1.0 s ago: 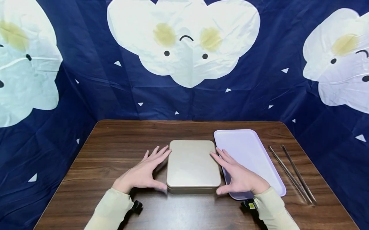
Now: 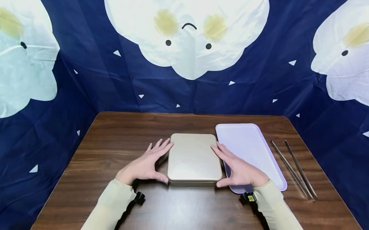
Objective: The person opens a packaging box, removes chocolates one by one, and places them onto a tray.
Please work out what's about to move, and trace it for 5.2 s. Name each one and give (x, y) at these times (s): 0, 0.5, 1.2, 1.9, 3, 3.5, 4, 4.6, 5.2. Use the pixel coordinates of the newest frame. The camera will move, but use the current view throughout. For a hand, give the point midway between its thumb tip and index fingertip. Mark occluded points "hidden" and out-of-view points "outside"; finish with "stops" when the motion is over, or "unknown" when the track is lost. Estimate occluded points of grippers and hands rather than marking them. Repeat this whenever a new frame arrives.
square gold tin lid: (194, 157) (194, 156) (194, 156) (196, 153) (199, 156) (200, 147) (197, 146) (195, 147) (185, 147)
right hand: (210, 166) (209, 164) (210, 164) (212, 160) (219, 149) (222, 148) (218, 143) (216, 144) (205, 145)

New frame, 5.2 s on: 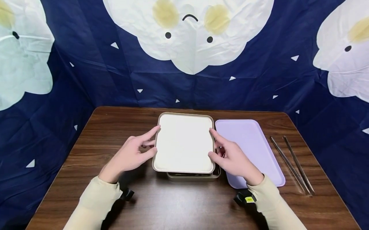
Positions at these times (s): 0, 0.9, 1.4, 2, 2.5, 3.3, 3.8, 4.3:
square gold tin lid: (184, 143) (143, 147) (128, 152) (126, 155) (126, 155) (128, 157) stops
left hand: (153, 138) (111, 143) (96, 149) (96, 151) (96, 152) (101, 153) (103, 152) (104, 152)
right hand: (205, 142) (165, 143) (148, 146) (145, 152) (145, 153) (146, 164) (147, 160) (148, 154)

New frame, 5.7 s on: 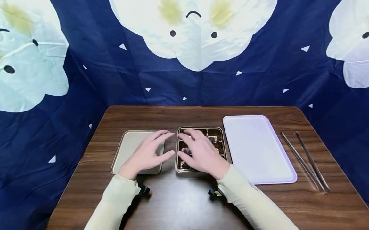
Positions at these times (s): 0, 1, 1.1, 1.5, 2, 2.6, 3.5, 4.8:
long metal tongs: (306, 162) (306, 162) (306, 162) (306, 162) (302, 156) (303, 157) (305, 151) (238, 135)
left hand: (168, 143) (174, 148) stops
right hand: (173, 143) (261, 144) (270, 145) (300, 152) (307, 166) (307, 170) (313, 162) (248, 143)

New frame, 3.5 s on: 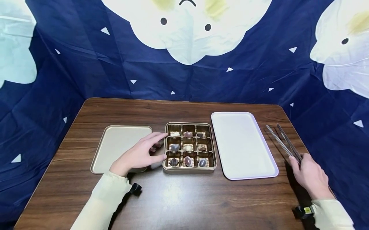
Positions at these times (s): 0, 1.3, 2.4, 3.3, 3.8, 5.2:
long metal tongs: (289, 148) (232, 133) (200, 131) (197, 126) (197, 125) (195, 128)
right hand: (294, 158) (238, 140) (203, 129) (196, 125) (195, 125) (194, 128)

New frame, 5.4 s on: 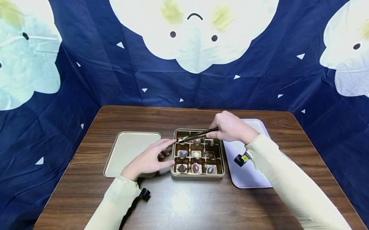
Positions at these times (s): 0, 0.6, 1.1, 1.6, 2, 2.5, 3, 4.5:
long metal tongs: (202, 134) (205, 135) (208, 135) (213, 134) (225, 130) (249, 129) (256, 134) (252, 134)
white rectangular chocolate: (182, 139) (182, 139) (183, 139) (186, 138) (195, 132) (217, 127) (228, 131) (229, 129)
right hand: (203, 135) (208, 138) (209, 138) (215, 137) (229, 135) (253, 134) (261, 139) (257, 139)

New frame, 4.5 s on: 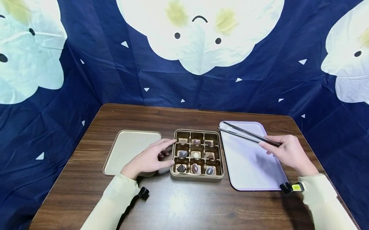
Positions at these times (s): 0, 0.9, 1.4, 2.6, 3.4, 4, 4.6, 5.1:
long metal tongs: (253, 136) (230, 141) (227, 141) (221, 137) stops
right hand: (257, 142) (236, 147) (233, 146) (225, 142) stops

